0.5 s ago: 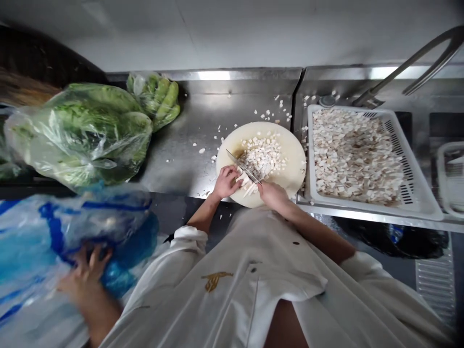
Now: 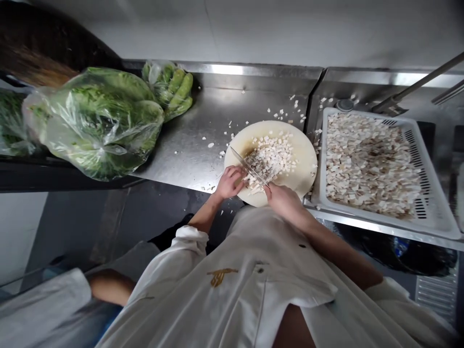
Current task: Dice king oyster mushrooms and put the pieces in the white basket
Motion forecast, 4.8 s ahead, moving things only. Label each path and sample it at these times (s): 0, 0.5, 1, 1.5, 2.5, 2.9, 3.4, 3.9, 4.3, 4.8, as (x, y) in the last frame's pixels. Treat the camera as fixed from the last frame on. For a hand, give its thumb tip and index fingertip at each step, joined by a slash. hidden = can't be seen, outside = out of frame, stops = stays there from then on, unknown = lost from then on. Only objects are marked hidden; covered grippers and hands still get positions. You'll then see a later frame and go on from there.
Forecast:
steel cleaver: (249, 167) (243, 175) (245, 180) (306, 164) (315, 211) (419, 231) outside (313, 159) (286, 170) (274, 187)
bunch of king oyster mushroom strips: (250, 182) (251, 193) (253, 198) hidden hidden hidden hidden hidden hidden hidden
scoop of diced mushrooms: hidden hidden hidden (267, 169) (309, 177) (387, 178) (390, 172) hidden hidden hidden
left hand: (246, 184)/(247, 178) (245, 191)/(248, 188) (250, 203)/(252, 200) (270, 196)/(270, 173) (313, 184)/(317, 176) (390, 179)/(393, 170) (419, 172)/(423, 159) (262, 187)/(251, 166) (278, 173)/(276, 148) (278, 163)/(278, 156)
right hand: (263, 188)/(265, 192) (261, 194)/(264, 197) (259, 198)/(263, 201) (306, 191)/(305, 195) (320, 220)/(318, 227) (424, 262)/(420, 261) outside/(463, 264) (317, 181)/(315, 186) (290, 192)/(291, 197) (273, 192)/(278, 200)

